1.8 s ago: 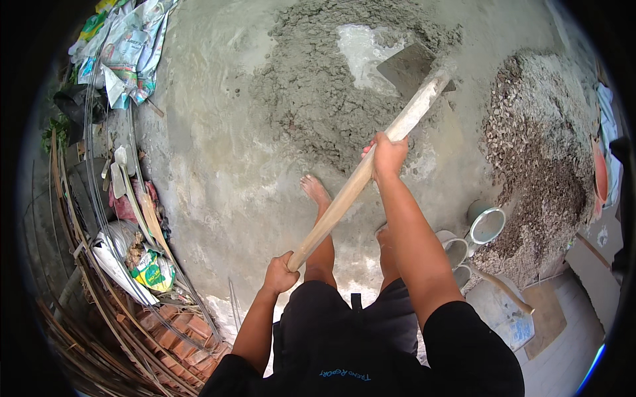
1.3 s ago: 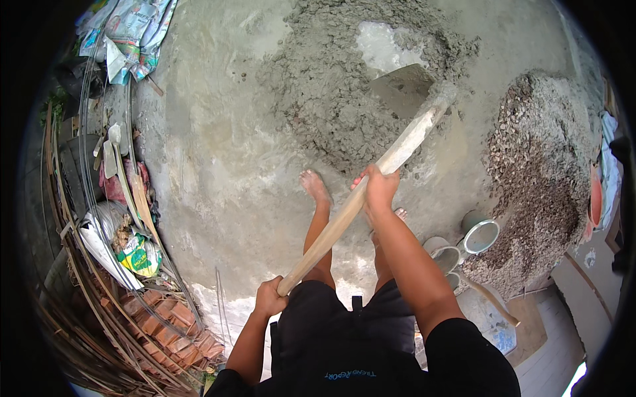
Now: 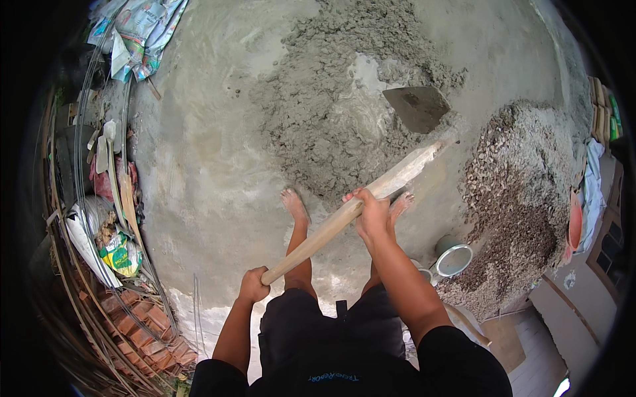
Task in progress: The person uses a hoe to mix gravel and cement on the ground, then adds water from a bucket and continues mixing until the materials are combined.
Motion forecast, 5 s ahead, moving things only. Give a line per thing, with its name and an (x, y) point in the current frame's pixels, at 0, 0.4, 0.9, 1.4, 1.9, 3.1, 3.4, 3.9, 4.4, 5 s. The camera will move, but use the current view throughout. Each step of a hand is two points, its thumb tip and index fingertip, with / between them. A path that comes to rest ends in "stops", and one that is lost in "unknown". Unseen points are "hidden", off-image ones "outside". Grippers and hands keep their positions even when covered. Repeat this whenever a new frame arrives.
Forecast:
long wooden-handled hoe: (381, 188) (401, 137) (376, 188) (415, 150) (429, 125) (433, 99) (391, 98) (429, 82) (405, 117) (394, 83)
left hand: (265, 282)/(267, 277) (322, 260)/(323, 251) (277, 303)/(277, 297) (324, 264)/(326, 257) (345, 240)/(347, 234) (356, 223)/(357, 215) (353, 245)/(352, 240) (372, 237)/(372, 228) (370, 270)/(369, 266) (372, 227)/(369, 223)
right hand: (358, 192)/(362, 187) (391, 137)/(391, 139) (357, 194)/(360, 192) (402, 151)/(405, 151) (422, 116)/(426, 116) (425, 91)/(432, 88) (380, 105)/(387, 104) (415, 86)/(420, 80) (394, 126)/(397, 124) (385, 84)/(388, 88)

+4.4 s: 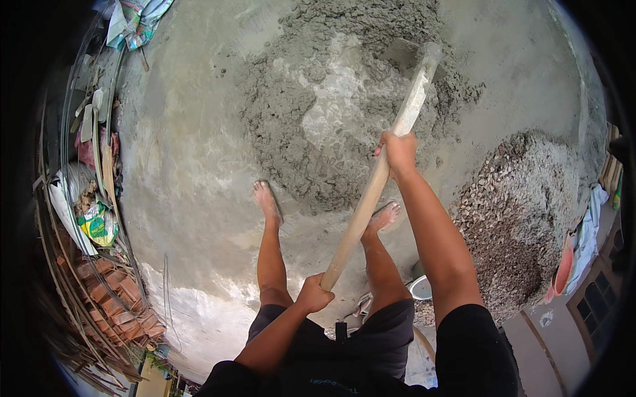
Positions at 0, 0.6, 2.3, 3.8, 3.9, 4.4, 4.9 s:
long wooden-handled hoe: (400, 128) (394, 84) (396, 108) (484, 136) (501, 128) (427, 148) (466, 169)
left hand: (330, 293)/(329, 288) (339, 248)/(337, 242) (342, 266)/(340, 257) (364, 252)/(363, 238) (422, 211)/(419, 200) (316, 263)/(311, 245) (353, 266)/(352, 251)
right hand: (384, 136)/(389, 134) (385, 84)/(387, 90) (371, 104)/(377, 96) (472, 131)/(481, 129) (495, 114)/(501, 114) (417, 141)/(426, 141) (447, 166)/(455, 165)

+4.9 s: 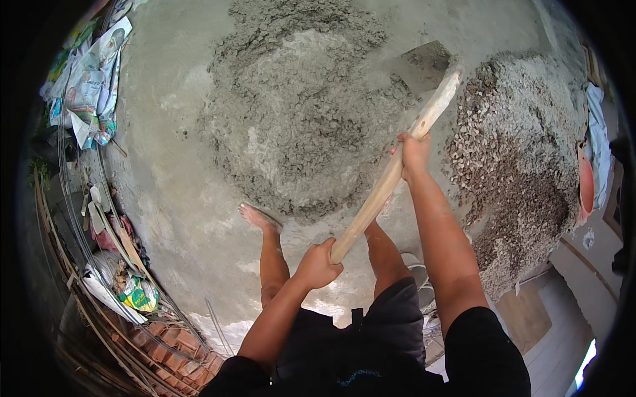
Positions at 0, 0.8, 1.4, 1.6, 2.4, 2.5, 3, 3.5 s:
long wooden-handled hoe: (416, 134) (318, 225) (357, 204) (303, 233) (329, 199) (337, 209) (383, 49) (283, 206)
left hand: (336, 265)/(333, 252) (221, 323)/(220, 312) (231, 288)/(232, 272) (182, 315)/(178, 308) (255, 322)/(254, 309) (262, 325)/(262, 312) (358, 137)/(353, 127) (248, 320)/(244, 308)
right hand: (398, 138)/(409, 132) (305, 229)/(312, 223) (361, 187)/(361, 187) (289, 230)/(294, 226) (309, 205)/(325, 194) (314, 213)/(332, 198) (373, 43)/(387, 41) (260, 223)/(280, 207)

